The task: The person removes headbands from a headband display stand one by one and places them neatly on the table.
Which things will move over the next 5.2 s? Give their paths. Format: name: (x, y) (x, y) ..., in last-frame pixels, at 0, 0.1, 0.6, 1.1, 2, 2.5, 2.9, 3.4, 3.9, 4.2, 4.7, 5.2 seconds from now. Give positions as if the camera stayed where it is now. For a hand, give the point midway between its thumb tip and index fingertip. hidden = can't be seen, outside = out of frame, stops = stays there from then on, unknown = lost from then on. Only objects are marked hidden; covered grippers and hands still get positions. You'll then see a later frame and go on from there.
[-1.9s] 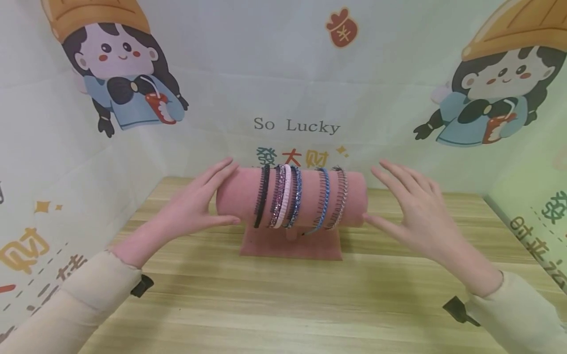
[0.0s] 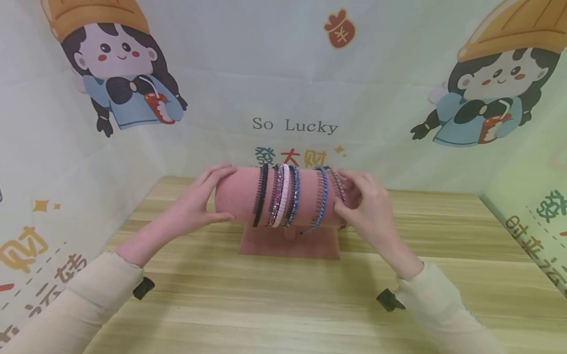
silver toothed headband: (343, 192) (343, 193) (352, 192) (354, 192) (361, 186) (367, 180) (379, 176) (396, 164) (408, 159) (414, 155) (421, 150) (427, 141)
right hand: (327, 185) (327, 187) (335, 185) (336, 185) (343, 183) (351, 179) (361, 176) (376, 168) (388, 162) (394, 158) (401, 156) (410, 149)

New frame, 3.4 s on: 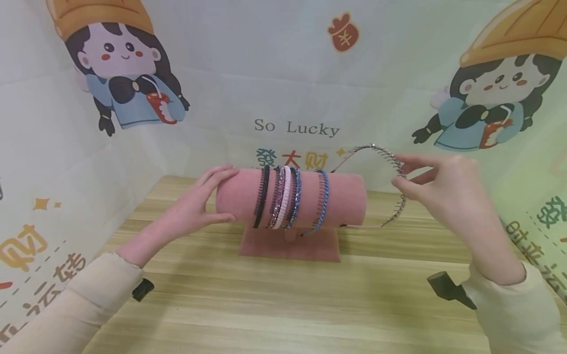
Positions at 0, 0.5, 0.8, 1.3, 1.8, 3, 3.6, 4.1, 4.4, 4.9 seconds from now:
silver toothed headband: (398, 167) (409, 163) (416, 158) (423, 154) (429, 145) (420, 138) (414, 140) (410, 123) (396, 127) (395, 148)
right hand: (378, 171) (390, 166) (396, 162) (403, 160) (412, 153) (403, 144) (399, 145) (389, 129) (380, 132) (378, 149)

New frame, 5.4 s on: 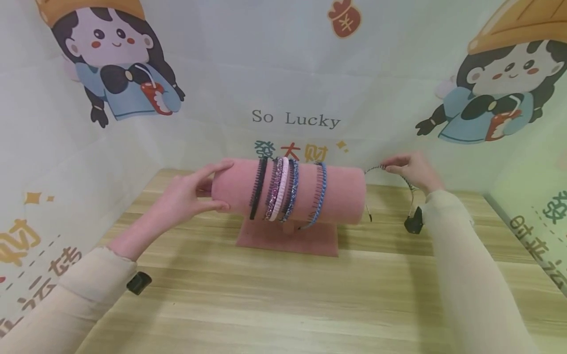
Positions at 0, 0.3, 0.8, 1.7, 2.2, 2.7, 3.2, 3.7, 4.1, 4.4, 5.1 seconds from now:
silver toothed headband: (388, 167) (381, 176) (377, 185) (371, 192) (370, 197) (371, 196) (370, 196) (374, 198) (378, 199) (390, 206) (390, 206)
right hand: (369, 166) (366, 176) (363, 187) (357, 192) (357, 195) (360, 196) (361, 196) (365, 198) (365, 199) (367, 195) (380, 173)

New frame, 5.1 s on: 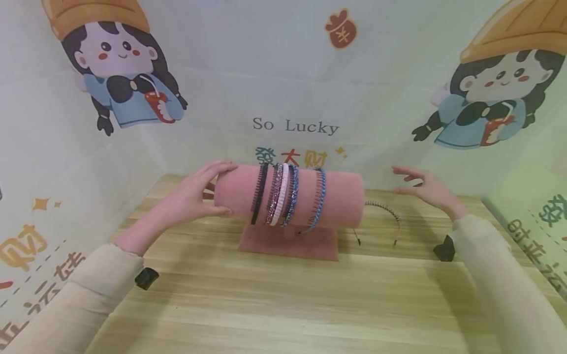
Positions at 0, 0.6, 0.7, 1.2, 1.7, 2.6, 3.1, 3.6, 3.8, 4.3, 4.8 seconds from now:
blue toothed headband: (323, 192) (323, 192) (323, 192) (323, 192) (323, 192) (322, 190) (323, 191) (324, 191) (327, 190) (334, 184) (340, 178)
right hand: (378, 178) (385, 154) (384, 152) (361, 145) (327, 157) (308, 179) (305, 186) (304, 189) (306, 187) (317, 183) (324, 178)

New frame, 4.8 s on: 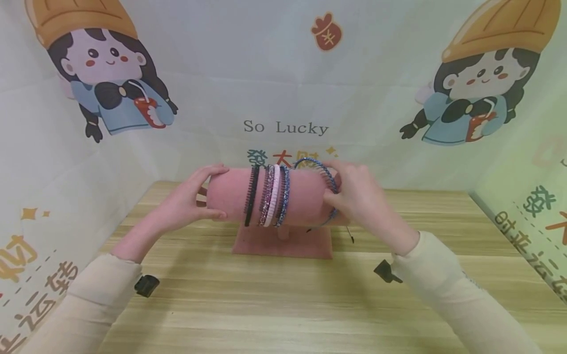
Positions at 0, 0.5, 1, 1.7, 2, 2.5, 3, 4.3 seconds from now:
blue toothed headband: (331, 178) (333, 175) (334, 170) (345, 150) (350, 143) (357, 130) (364, 121) (391, 99)
right hand: (315, 178) (317, 175) (319, 171) (331, 155) (335, 150) (341, 141) (348, 135) (381, 113)

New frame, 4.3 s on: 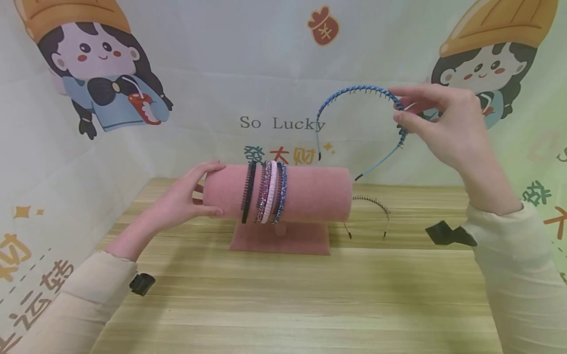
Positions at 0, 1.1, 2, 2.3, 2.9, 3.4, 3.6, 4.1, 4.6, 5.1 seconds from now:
blue toothed headband: (389, 94) (420, 95) (433, 121) (433, 139) (429, 164) (424, 182) (422, 185) (420, 195) (412, 200) (406, 202)
right hand: (378, 108) (413, 104) (432, 130) (429, 146) (425, 169) (417, 183) (415, 186) (411, 194) (405, 197) (400, 201)

